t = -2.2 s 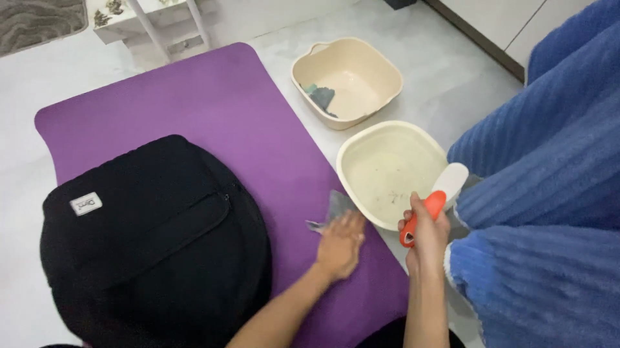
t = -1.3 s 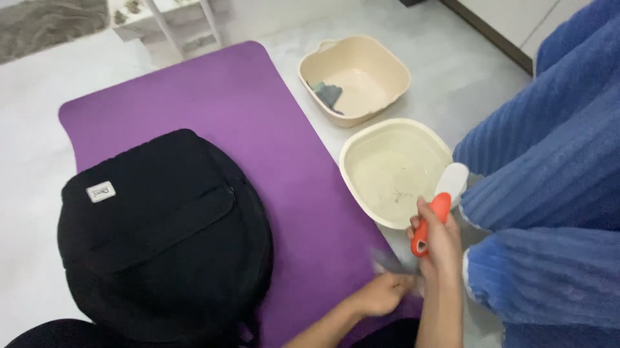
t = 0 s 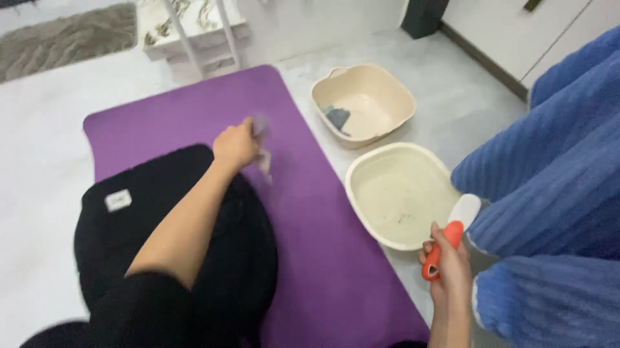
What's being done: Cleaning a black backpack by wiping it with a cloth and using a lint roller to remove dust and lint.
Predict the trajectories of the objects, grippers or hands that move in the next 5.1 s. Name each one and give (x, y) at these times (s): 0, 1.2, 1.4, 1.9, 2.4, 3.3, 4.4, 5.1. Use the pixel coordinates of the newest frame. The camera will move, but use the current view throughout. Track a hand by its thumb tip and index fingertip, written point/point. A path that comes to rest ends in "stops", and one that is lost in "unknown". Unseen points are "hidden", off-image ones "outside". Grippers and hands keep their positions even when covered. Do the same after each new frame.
black backpack: (194, 249) (132, 291) (82, 316) (106, 327) (147, 302) outside (60, 333) (52, 340)
orange and white brush: (451, 235) (343, 243) (276, 274) (314, 313) (321, 316) (258, 252) (296, 253) (300, 236)
pinkish-gray cloth: (263, 150) (339, 126) stops
left hand: (249, 146)/(245, 142) (114, 261)/(63, 262) (102, 259)/(92, 270) (104, 281)/(88, 259) outside (100, 298)/(103, 298) (102, 308)/(106, 304) (97, 310)/(102, 306)
right hand: (434, 224)/(433, 228) (330, 251)/(339, 253) (256, 287)/(274, 285) (300, 316)/(309, 325) (304, 320)/(318, 326) (252, 268)/(257, 258) (283, 270)/(302, 255) (289, 252)/(304, 234)

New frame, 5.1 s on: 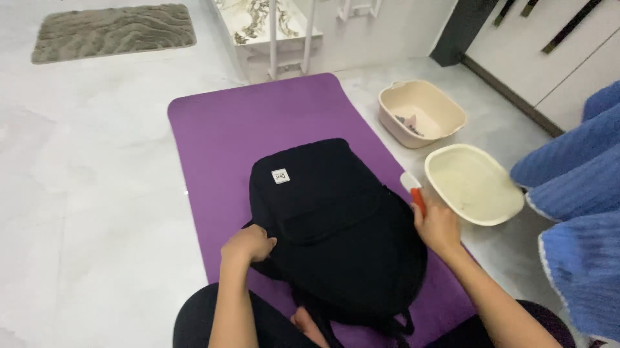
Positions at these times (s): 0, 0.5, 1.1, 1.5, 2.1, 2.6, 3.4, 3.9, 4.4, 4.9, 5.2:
orange and white brush: (417, 196) (445, 208) (386, 213) (375, 216) (352, 243) (407, 205) (388, 218) (398, 219) (390, 261) (427, 197) (373, 190)
left hand: (270, 241)/(260, 243) (268, 241)/(257, 239) (309, 301)/(309, 283) (302, 304)/(305, 294) (278, 263)/(269, 270) (306, 268)/(294, 281) (304, 266)/(297, 261) (320, 299)/(313, 288) (320, 296)/(315, 278) (320, 296)/(316, 280) (262, 210)/(262, 216)
right hand: (408, 208)/(417, 196) (424, 223)/(432, 223) (379, 227)/(389, 214) (376, 232)/(378, 213) (352, 263)/(351, 250) (396, 222)/(411, 219) (386, 232)/(396, 222) (397, 223)/(422, 220) (390, 242)/(409, 236) (418, 207)/(443, 207) (382, 193)/(383, 196)

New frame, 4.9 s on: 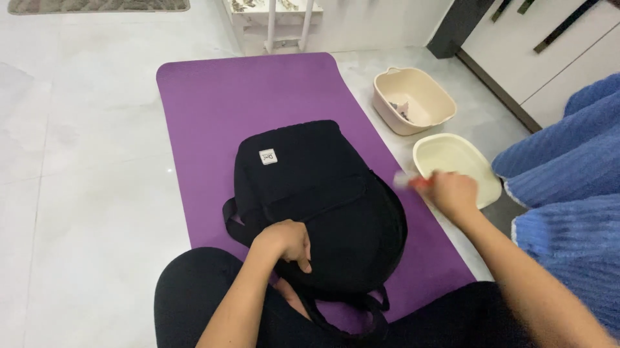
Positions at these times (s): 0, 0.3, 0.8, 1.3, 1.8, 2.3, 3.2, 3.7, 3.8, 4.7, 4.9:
black backpack: (318, 207) (321, 215) (322, 208) (320, 205) (321, 205) (327, 212) (352, 232) (352, 234) (352, 237) (354, 251) (354, 248)
orange and white brush: (418, 183) (366, 173) (357, 153) (355, 130) (407, 129) (389, 147) (451, 141) (402, 179) (385, 190) (386, 181) (364, 193)
left hand: (308, 270)/(305, 256) (258, 183)/(256, 190) (256, 193)/(242, 197) (253, 190)/(243, 191) (255, 191)/(239, 182) (274, 166)/(280, 144) (341, 249)/(354, 251) (345, 265)/(360, 270) (348, 266)/(358, 272) (357, 270)/(367, 270) (356, 272)/(367, 272)
right hand: (408, 192)/(432, 194) (376, 176)/(376, 179) (360, 157)/(362, 166) (356, 136)/(355, 144) (401, 131)/(408, 140) (398, 153)/(395, 161) (467, 147)/(461, 162) (438, 184)/(428, 196) (419, 186)/(414, 200) (411, 173)/(399, 181) (393, 189)/(384, 196)

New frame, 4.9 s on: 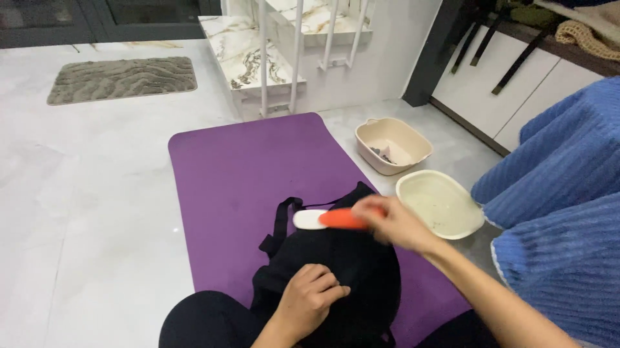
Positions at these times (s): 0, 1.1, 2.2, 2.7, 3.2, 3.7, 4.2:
black backpack: (332, 268) (334, 266) (354, 219) (331, 215) stops
orange and white brush: (337, 219) (371, 196) (413, 100) (348, 175) (350, 205) (364, 217) (401, 157)
left hand: (336, 290)/(346, 289) (327, 285)/(338, 284) (290, 265)/(291, 259) (336, 257)/(311, 224) (333, 240)/(314, 239) (324, 242)/(308, 243) (315, 243)/(308, 251)
right hand: (360, 213)/(355, 221) (395, 208)/(398, 211) (390, 143)/(397, 139) (336, 210)/(349, 213) (368, 232)/(366, 241) (374, 220)/(371, 230) (379, 174)/(403, 176)

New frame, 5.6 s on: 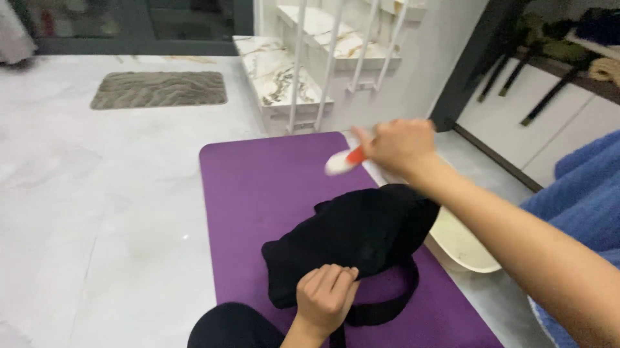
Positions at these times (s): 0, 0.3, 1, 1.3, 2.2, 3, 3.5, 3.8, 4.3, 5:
black backpack: (351, 242) (342, 246) (340, 251) (342, 246) (357, 243) (359, 237) (357, 235) (361, 228) (345, 233) (355, 239)
orange and white brush: (353, 158) (324, 235) (297, 228) (342, 150) (434, 173) (457, 174) (424, 199) (475, 209) (441, 227) (463, 225)
left hand: (350, 268)/(349, 276) (350, 275)/(354, 274) (348, 276)/(346, 293) (344, 279)/(343, 292) (349, 276)/(345, 282) (335, 264)/(330, 276) (331, 261)/(326, 269) (300, 247)/(291, 252) (270, 240)/(260, 240) (386, 246)/(369, 228)
right hand: (350, 133)/(384, 145) (313, 238)/(348, 209) (307, 225)/(326, 201) (337, 162)/(361, 155) (415, 183)/(434, 191) (447, 182)/(458, 184) (435, 207)/(428, 205) (466, 213)/(473, 220) (427, 242)/(432, 245) (465, 236)/(458, 227)

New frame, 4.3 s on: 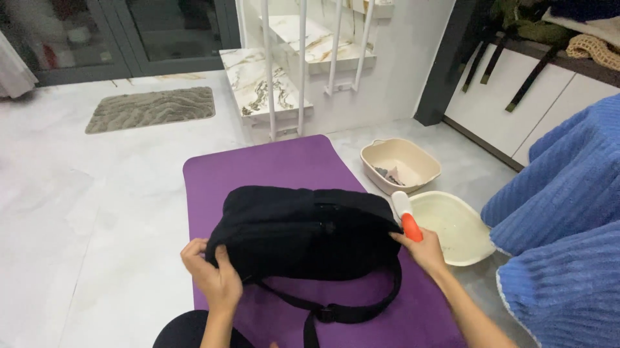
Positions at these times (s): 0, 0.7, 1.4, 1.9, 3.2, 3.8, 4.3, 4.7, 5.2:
black backpack: (305, 234) (303, 238) (303, 238) (293, 240) (297, 242) (293, 244) (291, 243) (295, 241) (296, 239)
orange and white brush: (409, 221) (415, 218) (382, 232) (412, 205) (365, 211) (384, 206) (312, 198) (363, 167) (404, 235)
left hand: (221, 245)/(212, 245) (333, 244)/(317, 227) (299, 231)/(288, 226) (278, 231)/(276, 238) (290, 232)/(286, 238) (293, 237)/(288, 242) (297, 240)/(294, 245) (291, 236)/(287, 242) (286, 230)/(281, 237)
right hand: (395, 237)/(402, 240) (415, 229)/(411, 220) (383, 239)/(387, 233) (401, 208)/(410, 212) (372, 212)/(374, 201) (384, 211)/(394, 202) (325, 207)/(334, 203) (362, 180)/(376, 185) (405, 244)/(413, 250)

